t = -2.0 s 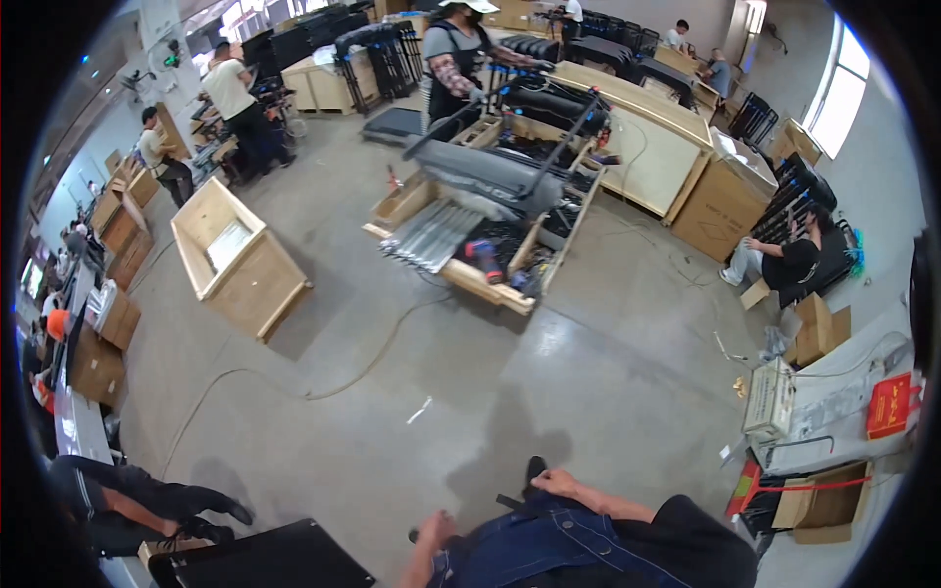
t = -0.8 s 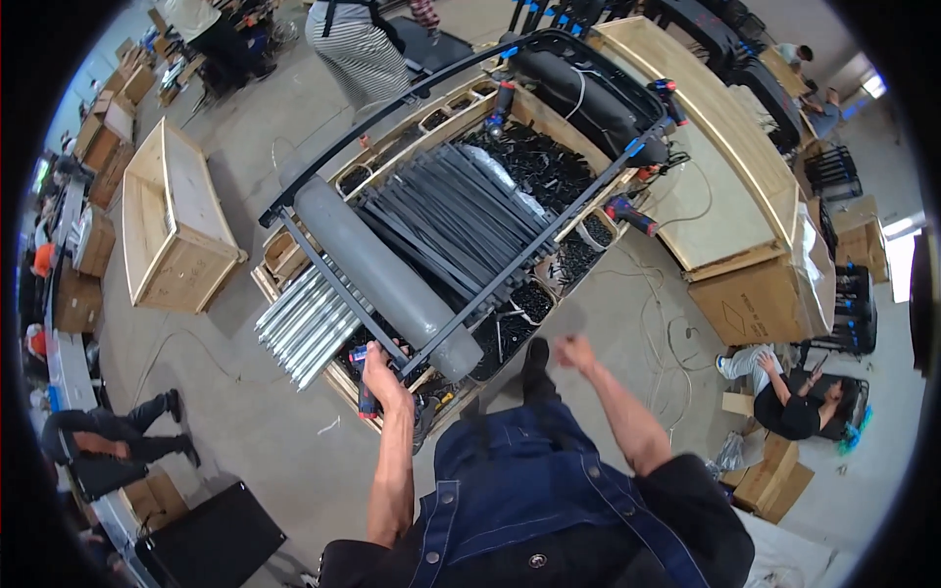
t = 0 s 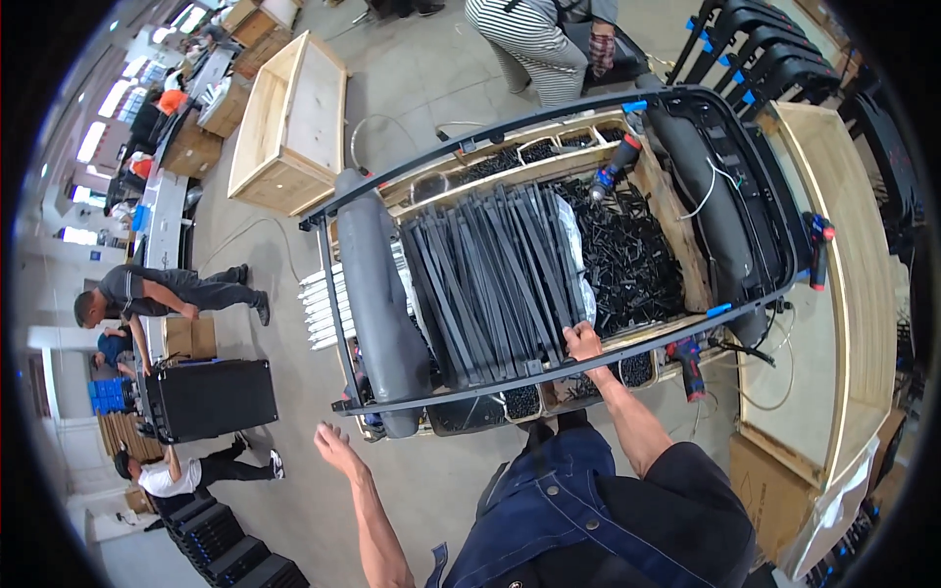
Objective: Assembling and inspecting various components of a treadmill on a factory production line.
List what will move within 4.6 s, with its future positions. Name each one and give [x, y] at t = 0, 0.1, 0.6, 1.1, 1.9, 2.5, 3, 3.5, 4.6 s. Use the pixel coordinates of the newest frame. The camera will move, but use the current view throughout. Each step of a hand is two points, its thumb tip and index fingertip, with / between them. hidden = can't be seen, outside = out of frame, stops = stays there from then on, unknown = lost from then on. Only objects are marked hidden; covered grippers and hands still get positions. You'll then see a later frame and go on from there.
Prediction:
black metal crossbar: [560, 272] [542, 265] [556, 267] [546, 283] [601, 232] [587, 351] [541, 478] [475, 503] [400, 510]
left hand: [319, 434]/[327, 429] [347, 455]/[353, 451] [541, 416]/[544, 414] [557, 382]/[561, 389] [563, 361]/[573, 369] [575, 431]/[595, 438] [537, 481]/[551, 477] [496, 502]/[503, 496] [433, 506]/[435, 494]
right hand: [558, 328]/[566, 335] [554, 322]/[560, 331] [568, 323]/[574, 323] [564, 324]/[549, 333] [614, 276]/[601, 281] [594, 393]/[581, 401] [564, 497]/[557, 513] [559, 396]/[559, 390] [526, 493]/[520, 486]

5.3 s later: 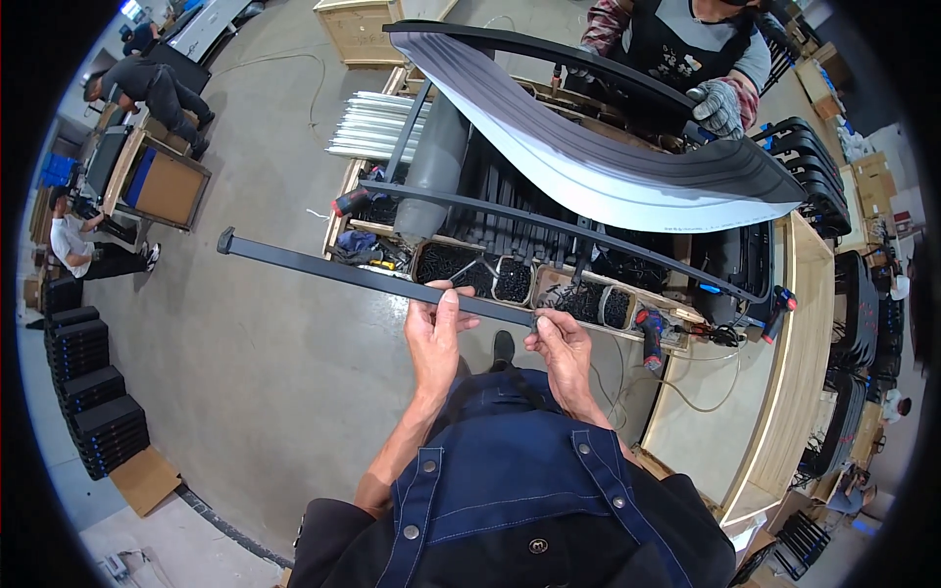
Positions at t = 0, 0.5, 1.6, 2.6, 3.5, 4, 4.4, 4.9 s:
black metal crossbar: [382, 282] [378, 293] [383, 293] [406, 316] [419, 320] [420, 327] [428, 326] [548, 260]
left hand: [449, 292]/[449, 285] [453, 300]/[454, 291] [439, 301]/[441, 293] [436, 315]/[437, 312] [441, 317]/[448, 320] [439, 324]/[446, 332] [445, 326]/[452, 335] [572, 279]/[563, 272]
right hand: [543, 322]/[537, 315] [546, 319]/[550, 305] [551, 323]/[548, 322] [563, 313]/[564, 314] [533, 352]/[534, 335] [523, 376]/[527, 359] [526, 385]/[532, 376] [602, 358]/[605, 338]

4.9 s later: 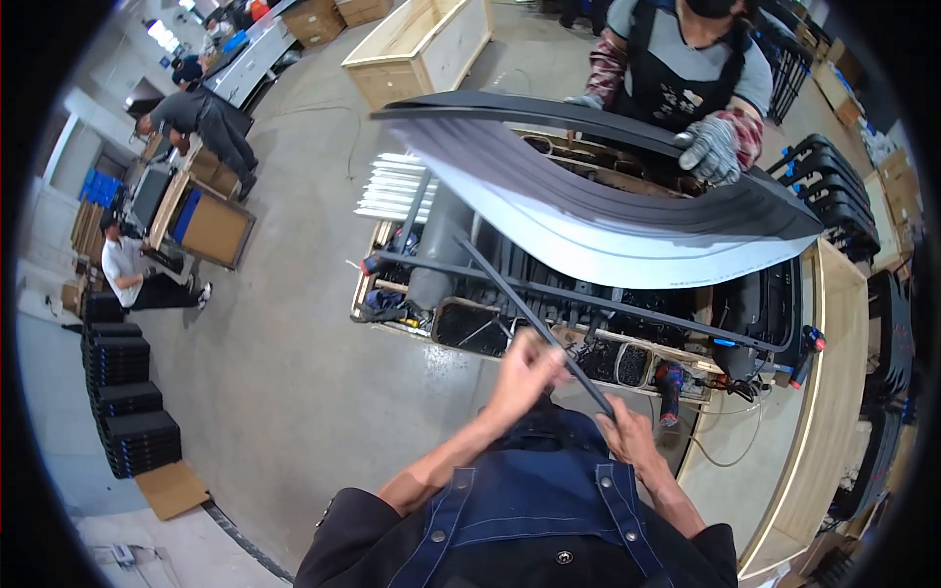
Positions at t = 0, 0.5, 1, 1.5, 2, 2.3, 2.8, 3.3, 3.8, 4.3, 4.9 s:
black metal crossbar: [541, 329] [601, 329] [620, 234] [611, 192] [592, 241] [577, 282] hidden hidden hidden hidden hidden
treadmill deck with black belt: [603, 191] [603, 191] [603, 191] [620, 185] [616, 190] [602, 207] [603, 205] [578, 213] [581, 220] [589, 218] [579, 218]
left hand: [559, 350]/[555, 341] [545, 228]/[557, 230] [549, 151]/[549, 156] [526, 87]/[538, 101] [534, 175]/[537, 179] [519, 225]/[525, 231] [514, 237]/[526, 238] [487, 248]/[491, 259] [497, 274]/[500, 285] [450, 266]/[470, 265] [418, 254]/[440, 258]
right hand: [596, 423]/[600, 403] [633, 425]/[635, 418] [622, 295]/[613, 289] [605, 237]/[610, 221] [594, 238]/[589, 231] [579, 249]/[571, 257] [598, 271]/[601, 263] [765, 316]/[754, 319] [756, 320]/[746, 338] [754, 327]/[748, 337] [748, 333]/[738, 334]

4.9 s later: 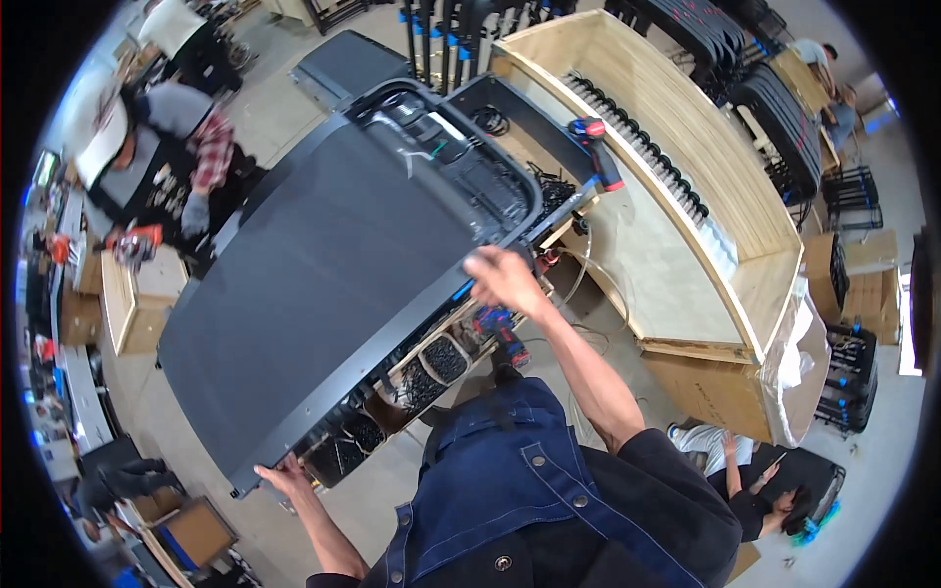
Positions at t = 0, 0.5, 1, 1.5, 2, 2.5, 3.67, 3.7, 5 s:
treadmill deck with black belt: [316, 287] [302, 317] [291, 310] stops
black pneumatic screwdriver with hose: [578, 225] [578, 225] [616, 221] [702, 265] [558, 341] [353, 389] [316, 386] [310, 387] [273, 421]
left hand: [255, 466]/[267, 450] [262, 460]/[276, 441] [300, 462]/[321, 452] [343, 452]/[341, 454] [343, 452]/[335, 451] [336, 454]/[341, 443] [316, 409]/[323, 395] [316, 405]/[322, 392] [294, 430]/[316, 414]
right hand: [477, 257]/[478, 259] [588, 249]/[595, 243] [599, 229]/[601, 225] [688, 247]/[678, 247] [546, 338]/[523, 308] [316, 390]/[307, 349] [293, 400]/[278, 360] [291, 404]/[274, 367] [280, 435]/[260, 424]

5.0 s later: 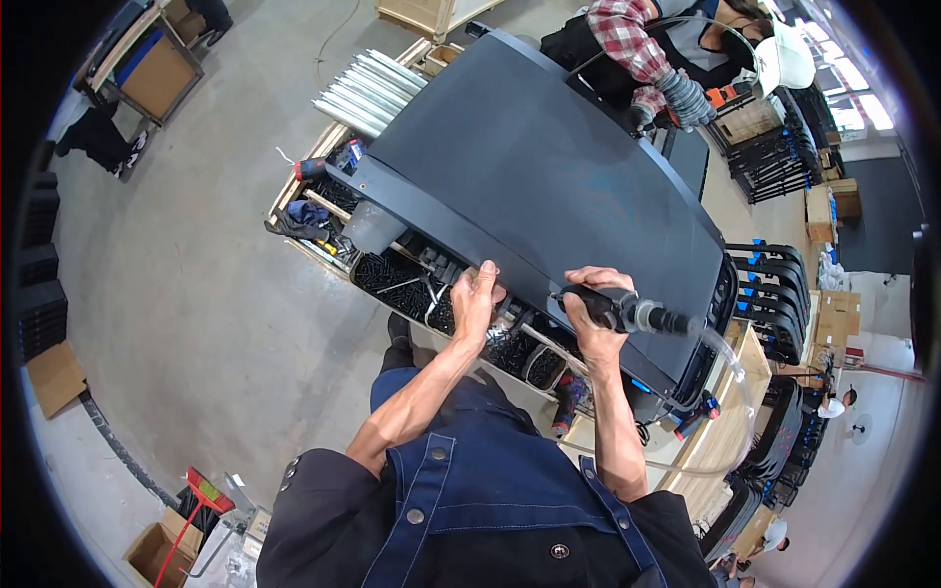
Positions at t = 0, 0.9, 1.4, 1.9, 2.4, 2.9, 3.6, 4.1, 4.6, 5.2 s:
black pneumatic screwdriver with hose: [617, 309] [636, 287] [619, 291] [619, 314] [619, 314] [619, 314] [619, 314] [619, 314] [619, 314] [623, 293]
silver socket wrench: [404, 285] [404, 285] [404, 285] [414, 286] [405, 333] [407, 398] [506, 406] [536, 380] [489, 384] [501, 345]
left hand: [489, 262]/[494, 275] [482, 260]/[487, 267] [481, 260]/[488, 270] [417, 287]/[412, 274] [407, 309]/[421, 291] [419, 342]/[422, 364] [525, 372]/[520, 363] [543, 386]/[551, 374] [538, 369]/[525, 366] [537, 296]/[535, 301]
right hand: [568, 296]/[594, 280] [593, 282]/[613, 250] [570, 286]/[594, 254] [484, 338]/[485, 337] [444, 329]/[447, 322] [445, 328]/[446, 323] [545, 368]/[537, 359] [565, 380]/[556, 371] [544, 370]/[538, 365] [569, 293]/[605, 252]

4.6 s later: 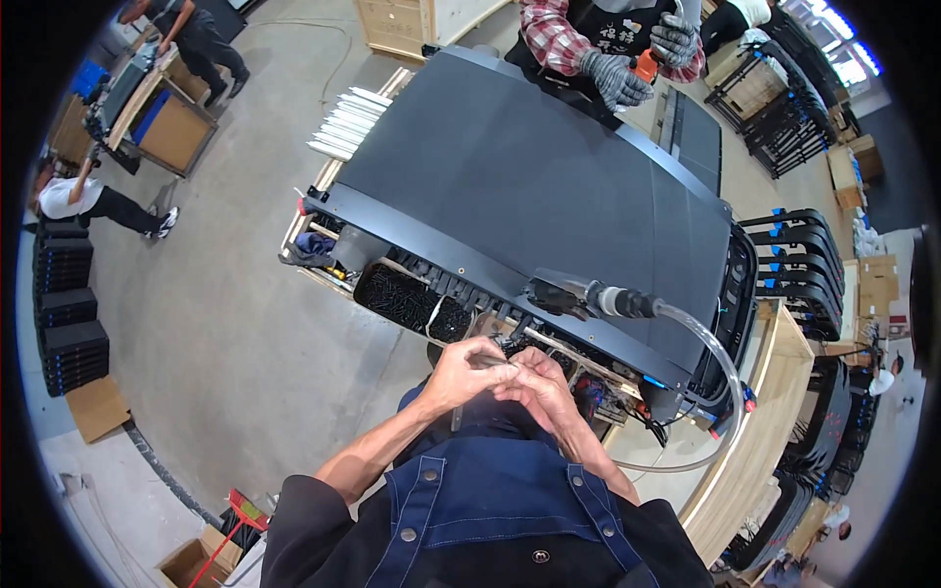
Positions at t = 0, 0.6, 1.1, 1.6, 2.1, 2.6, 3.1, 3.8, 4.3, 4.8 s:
black pneumatic screwdriver with hose: [588, 300] [575, 273] [578, 275] [576, 272] [579, 273] [585, 269] [671, 417] [687, 438] [686, 423] [686, 423]
silver socket wrench: [470, 385] [489, 339] [485, 329] [492, 334] [504, 323] hidden hidden hidden hidden hidden
left hand: [512, 365]/[503, 364] [525, 295]/[525, 301] [525, 289]/[530, 287] [531, 294]/[534, 282] [506, 314]/[508, 310] [416, 297]/[412, 286] [511, 341]/[510, 336] [489, 396]/[482, 396] [496, 402]/[484, 400] [500, 380]/[493, 379]
right hand: [520, 367]/[515, 362] [523, 282]/[558, 234] [535, 284]/[563, 256] [535, 282]/[559, 260] [542, 275]/[570, 237] [552, 260]/[575, 239] [709, 428]/[671, 387] [678, 429]/[686, 429] [668, 437]/[666, 434] [620, 415]/[624, 407]

